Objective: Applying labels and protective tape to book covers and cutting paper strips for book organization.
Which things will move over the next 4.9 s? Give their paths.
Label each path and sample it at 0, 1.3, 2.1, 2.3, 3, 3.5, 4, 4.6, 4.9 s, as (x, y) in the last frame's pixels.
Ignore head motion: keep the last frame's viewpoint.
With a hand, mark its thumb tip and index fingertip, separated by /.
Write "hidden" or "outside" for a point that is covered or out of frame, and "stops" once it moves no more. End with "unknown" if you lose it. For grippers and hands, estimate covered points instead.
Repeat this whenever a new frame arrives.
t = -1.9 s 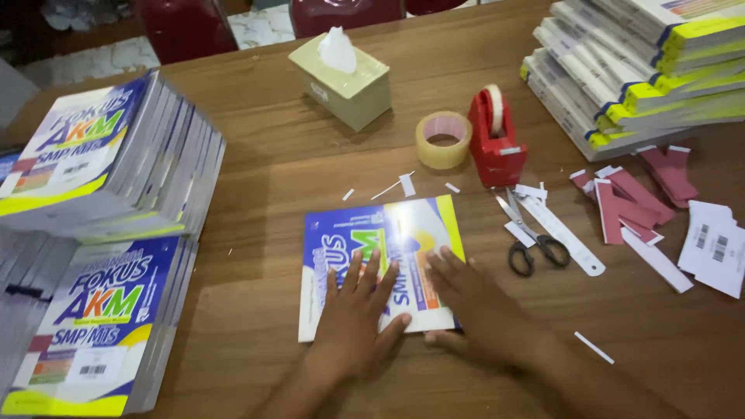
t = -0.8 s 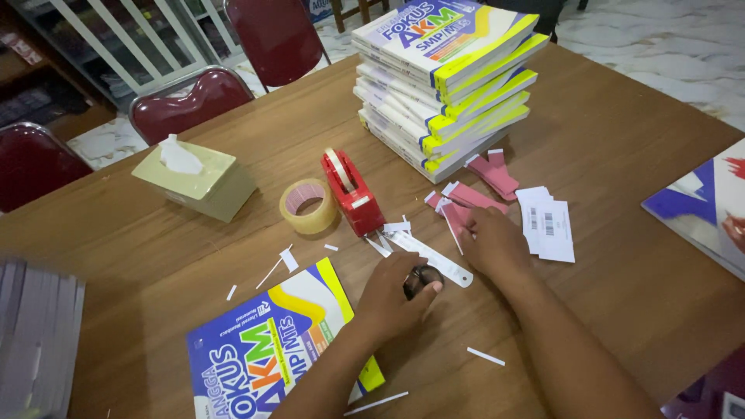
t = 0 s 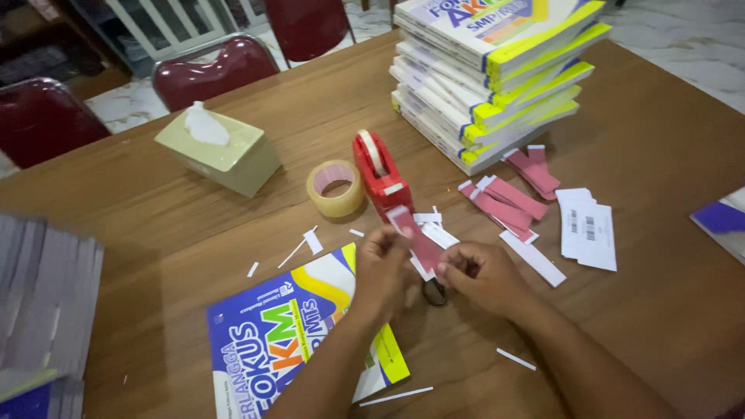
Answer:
pink paper strip: (417, 240) (283, 302) (203, 302) (152, 321) (134, 333) (133, 337) (129, 336) (150, 298) (147, 285)
black-handled scissors: (424, 271) (402, 228) (336, 221) (333, 240) (269, 307) (273, 305) (277, 303) (283, 283) (289, 271)
left hand: (407, 227)/(407, 237) (286, 310)/(247, 242) (251, 288)/(263, 281) (219, 296)/(233, 286) (213, 305)/(216, 297) (216, 306)/(221, 300) (214, 307)/(221, 306) (211, 283)/(230, 276) (211, 274)/(224, 273)
right hand: (447, 268)/(444, 265) (384, 276)/(385, 256) (288, 274)/(297, 255) (297, 299)/(300, 273) (244, 383)/(270, 341) (249, 371)/(271, 339) (256, 368)/(277, 343) (272, 330)/(300, 331) (274, 303)/(289, 309)

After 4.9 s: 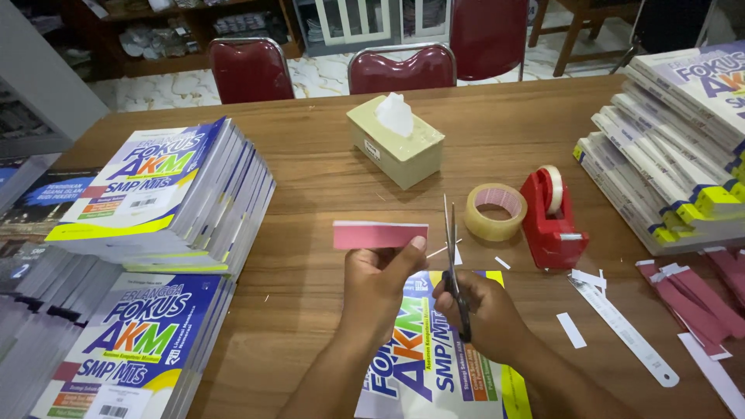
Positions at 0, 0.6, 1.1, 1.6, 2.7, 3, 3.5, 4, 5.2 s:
pink paper strip: (381, 235) (390, 243) (391, 246) (391, 246) (391, 246) (387, 242) (431, 238) (414, 215) (418, 220)
black-handled scissors: (453, 270) (443, 278) (445, 278) (446, 278) (446, 278) (442, 276) (494, 247) (466, 253) (439, 278)
left hand: (416, 247)/(420, 250) (429, 252)/(428, 246) (430, 252)/(430, 247) (430, 252)/(430, 248) (432, 253)/(430, 249) (423, 248)/(426, 246) (436, 273)/(430, 283) (425, 248)/(424, 261) (425, 253)/(426, 259)
right hand: (437, 294)/(439, 304) (427, 314)/(434, 321) (429, 314)/(434, 321) (432, 315)/(437, 323) (429, 316)/(438, 325) (428, 302)/(440, 319) (453, 279)/(455, 271) (446, 287)/(451, 285) (436, 312)/(426, 313)

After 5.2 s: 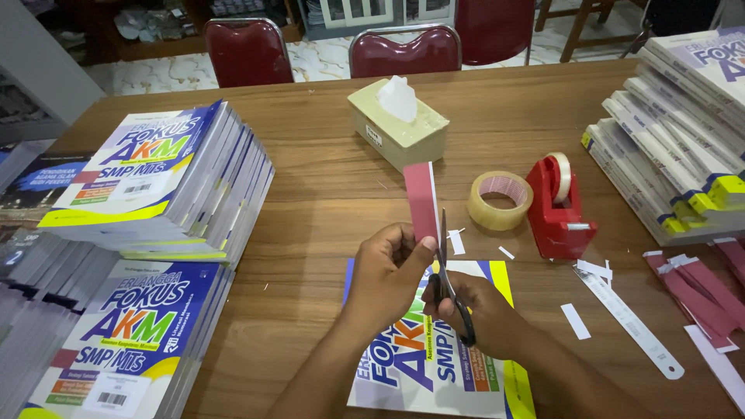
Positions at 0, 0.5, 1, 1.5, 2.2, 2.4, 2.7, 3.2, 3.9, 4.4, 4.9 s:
pink paper strip: (424, 209) (425, 211) (424, 211) (421, 209) (422, 211) (421, 213) (410, 216) (425, 227) (432, 229) (430, 230) (416, 244)
black-handled scissors: (443, 270) (444, 270) (444, 271) (443, 269) (442, 269) (439, 270) (432, 278) (441, 282) (448, 277) (446, 275) (436, 287)
left hand: (430, 244)/(432, 250) (431, 245)/(432, 251) (431, 246)/(431, 253) (429, 246)/(431, 252) (428, 246)/(428, 253) (426, 245)/(426, 242) (412, 231)/(415, 224) (427, 241)/(429, 243) (434, 246)/(435, 244) (431, 244)/(433, 247) (411, 232)/(416, 236)
right hand: (440, 304)/(430, 305) (439, 303)/(429, 305) (432, 305)/(433, 308) (428, 306)/(438, 311) (429, 305)/(441, 314) (426, 307)/(439, 315) (420, 316)/(434, 320) (426, 310)/(434, 312) (431, 304)/(439, 311) (433, 300)/(441, 311) (423, 317)/(436, 319)

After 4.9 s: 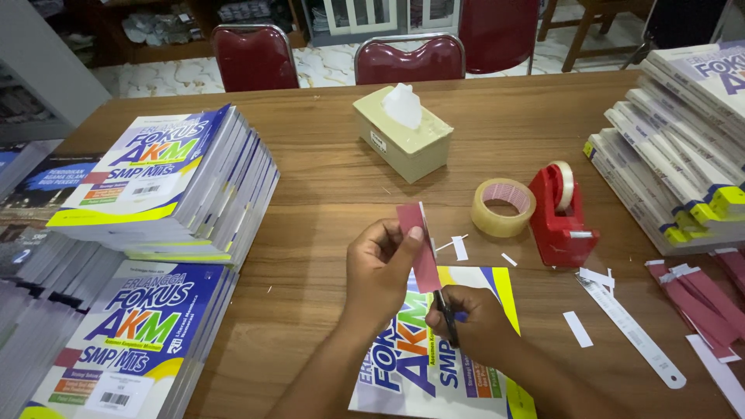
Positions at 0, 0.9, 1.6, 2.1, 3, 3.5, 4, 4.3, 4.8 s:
pink paper strip: (420, 248) (437, 261) (432, 256) (423, 250) (469, 371) (471, 404) (469, 418) outside outside
black-handled scissors: (439, 291) (451, 285) (448, 278) (461, 240) (457, 234) stops
left hand: (416, 236)/(421, 240) (434, 248)/(436, 252) (429, 243)/(431, 250) (421, 238)/(425, 243) (466, 395)/(463, 344) outside/(467, 383) outside/(465, 392) outside/(469, 393) outside/(461, 395)
right hand: (426, 320)/(439, 323) (435, 310)/(442, 318) (434, 304)/(449, 318) (460, 275)/(477, 263) (478, 258)/(479, 241) (492, 334)/(495, 308) (558, 348)/(564, 319) (602, 332)/(615, 311) (609, 331)/(620, 316)

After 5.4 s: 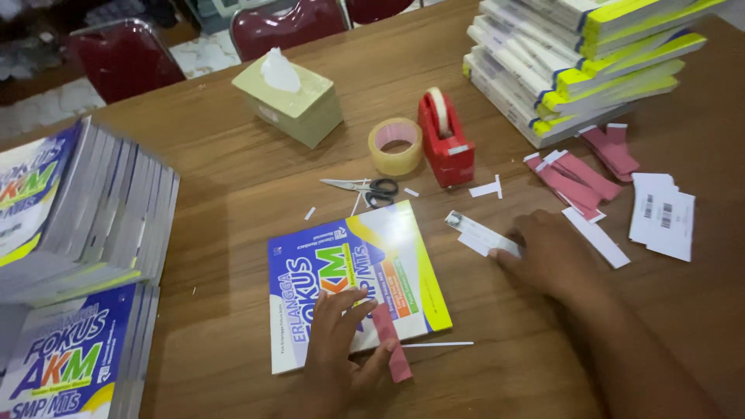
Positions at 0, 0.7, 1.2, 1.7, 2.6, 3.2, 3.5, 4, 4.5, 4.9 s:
metal ruler with blue stripe: (496, 242) (468, 260) (461, 313) (456, 336) (453, 327) (455, 330) (456, 331) (456, 330) (474, 277) (474, 272)
left hand: (393, 344)/(376, 305) (393, 310)/(391, 291) (383, 354)/(376, 325) (392, 361)/(381, 325) (391, 364)/(385, 316) (390, 364)/(381, 317) (392, 364)/(382, 318) (392, 365)/(385, 314) (390, 363)/(382, 314) (391, 370)/(385, 316)
right hand: (500, 255)/(514, 243) (477, 287)/(497, 278) (483, 332)/(471, 311) (480, 343)/(469, 318) (478, 341)/(468, 308) (479, 342)/(469, 315) (480, 341)/(471, 316) (477, 342)/(472, 316) (487, 300)/(490, 275) (482, 287)/(487, 259)

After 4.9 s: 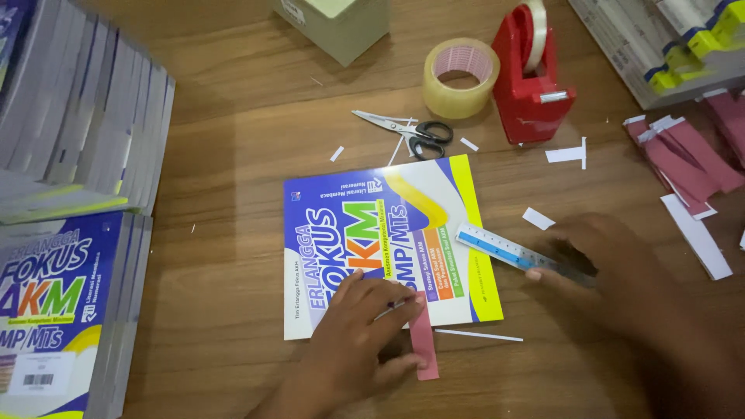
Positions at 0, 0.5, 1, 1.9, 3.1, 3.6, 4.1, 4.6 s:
metal ruler with blue stripe: (524, 258) (541, 254) (490, 382) stops
piece of clear tape: hidden hidden hidden (543, 104) (472, 248) (428, 302) (418, 303) (415, 298)
left hand: (420, 364)/(423, 305) (423, 362)/(426, 305) (404, 313)/(419, 300) (411, 318)/(422, 307) (413, 370)/(418, 320) stops
right hand: (536, 282)/(547, 249) (541, 262)/(548, 230) (562, 94)/(563, 85) (555, 107)/(563, 90) (488, 256)/(485, 248) (450, 313)/(442, 308) (445, 316)/(435, 310) (436, 313)/(410, 274)

